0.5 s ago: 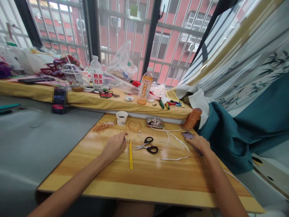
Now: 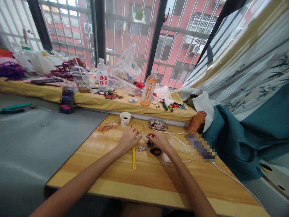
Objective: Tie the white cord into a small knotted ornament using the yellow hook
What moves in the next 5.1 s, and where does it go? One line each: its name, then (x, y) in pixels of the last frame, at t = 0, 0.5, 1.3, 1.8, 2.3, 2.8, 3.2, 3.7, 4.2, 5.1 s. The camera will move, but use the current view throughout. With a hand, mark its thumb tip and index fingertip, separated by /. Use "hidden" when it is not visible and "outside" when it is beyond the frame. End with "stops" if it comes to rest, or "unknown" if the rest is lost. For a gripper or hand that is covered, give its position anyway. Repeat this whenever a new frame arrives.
left hand: (139, 136)/(138, 135) (136, 134)/(136, 136) (135, 134)/(135, 136) (135, 134)/(135, 135) (135, 133)/(136, 135) (135, 133)/(136, 135) (135, 134)/(136, 135) (135, 133)/(136, 135) (141, 137)/(139, 138) (141, 139)/(146, 139)
right hand: (147, 136)/(146, 138) (226, 157)/(215, 155) (214, 158)/(206, 156) (225, 160)/(218, 158) (216, 159)/(210, 156) (217, 159)/(211, 155) (217, 162)/(211, 153) (219, 163)/(213, 154) (156, 142)/(151, 139) (147, 133)/(145, 134)

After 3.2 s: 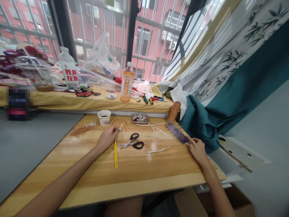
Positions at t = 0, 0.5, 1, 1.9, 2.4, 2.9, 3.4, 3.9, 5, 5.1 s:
small knotted white cord: (121, 128) (121, 128) (126, 128) (127, 126) (126, 128) (118, 121) (112, 122) (115, 125) stops
yellow tweezer-like hook tool: (116, 154) (116, 154) (116, 154) (116, 154) (116, 154) (116, 154) (123, 152) (127, 134) (130, 132) (129, 132)
left hand: (117, 130)/(118, 132) (117, 130)/(118, 131) (122, 133)/(121, 134) (123, 135)/(128, 134) (125, 136)/(127, 137) (121, 127)/(120, 130) (116, 126)/(115, 125) (119, 128)/(117, 130) (118, 128)/(118, 133) (118, 128)/(117, 132)
right hand: (191, 143)/(187, 136) (192, 143)/(188, 137) (137, 136)/(133, 133) (128, 128)/(126, 129) (127, 127)/(124, 126) (129, 125)/(130, 124) (121, 145)/(122, 146) (128, 135)/(123, 132) stops

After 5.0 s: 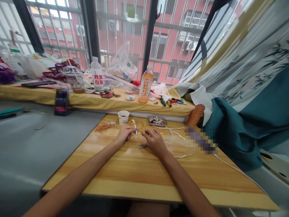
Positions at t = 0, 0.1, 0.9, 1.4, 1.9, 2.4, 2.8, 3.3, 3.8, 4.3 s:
small knotted white cord: (135, 127) (135, 126) (134, 126) (133, 125) (133, 125) (134, 125) (135, 126) (140, 129) (142, 131) (139, 128)
yellow tweezer-like hook tool: (149, 133) (148, 133) (143, 132) (141, 130) (141, 131) (141, 130) (142, 134) stops
left hand: (137, 129)/(136, 133) (136, 128)/(136, 133) (135, 128)/(135, 131) (134, 127)/(135, 131) (135, 128)/(136, 131) (135, 127)/(136, 131) (137, 128)/(136, 131) (140, 132)/(140, 133) (141, 136)/(142, 135) (141, 132)/(140, 133)
right hand: (144, 136)/(141, 131) (145, 136)/(141, 131) (146, 135)/(142, 130) (146, 134)/(143, 128) (145, 134)/(141, 129) (145, 134)/(141, 129) (143, 137)/(141, 134) (144, 136)/(143, 141) (143, 137)/(144, 143) (143, 136)/(141, 135)

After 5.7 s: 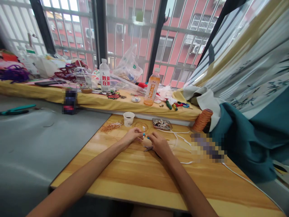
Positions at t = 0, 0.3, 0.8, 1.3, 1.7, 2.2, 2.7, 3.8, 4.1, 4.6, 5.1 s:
small knotted white cord: (144, 132) (144, 132) (143, 134) (141, 133) (141, 133) (141, 139) (141, 138) (143, 136) (136, 129) (148, 135) (146, 131)
yellow tweezer-like hook tool: (148, 136) (148, 136) (147, 138) (145, 138) (146, 137) (147, 137) (146, 137) (147, 136) (153, 137) (160, 133) (153, 138)
left hand: (146, 135)/(143, 133) (145, 133)/(145, 132) (143, 134)/(145, 132) (142, 131)/(143, 131) (144, 131)/(143, 133) (145, 133)/(143, 137) (144, 132)/(143, 137) (144, 135)/(145, 136) (137, 128)/(138, 129) (149, 134)/(149, 134) (145, 130)/(145, 128)
right hand: (150, 140)/(146, 138) (149, 139)/(147, 139) (148, 142)/(146, 141) (146, 139)/(147, 138) (147, 141)/(145, 138) (148, 140)/(145, 136) (147, 140)/(144, 135) (147, 141)/(146, 138) (150, 137)/(150, 134) (151, 134)/(151, 132) (145, 140)/(146, 144)

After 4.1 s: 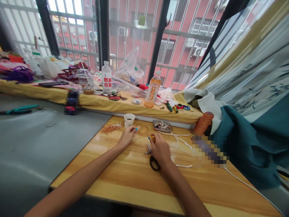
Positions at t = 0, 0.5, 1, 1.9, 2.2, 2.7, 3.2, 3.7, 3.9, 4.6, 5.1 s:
small knotted white cord: (137, 130) (149, 137) (147, 133) (149, 133) (142, 131) (142, 132) (143, 133) (143, 134) (143, 134) (147, 134) (146, 135)
yellow tweezer-like hook tool: (154, 139) (161, 135) (154, 140) (153, 140) (155, 138) (149, 139) (147, 141) stops
left hand: (138, 129)/(138, 131) (149, 136)/(149, 136) (145, 132)/(145, 129) (148, 136)/(148, 139) (145, 134)/(143, 137) (143, 135)/(142, 139) (144, 136)/(143, 139) (144, 139)/(144, 141) (144, 138)/(144, 140) (147, 138)/(147, 137) (147, 137)/(145, 137)
right hand: (150, 139)/(150, 136) (151, 136)/(151, 134) (146, 141)/(146, 146) (146, 140)/(147, 146) (152, 138)/(151, 137) (150, 140)/(148, 138) (150, 141)/(148, 139) (151, 142)/(149, 141) (151, 142)/(148, 143) (150, 143)/(149, 145) (150, 142)/(149, 146)

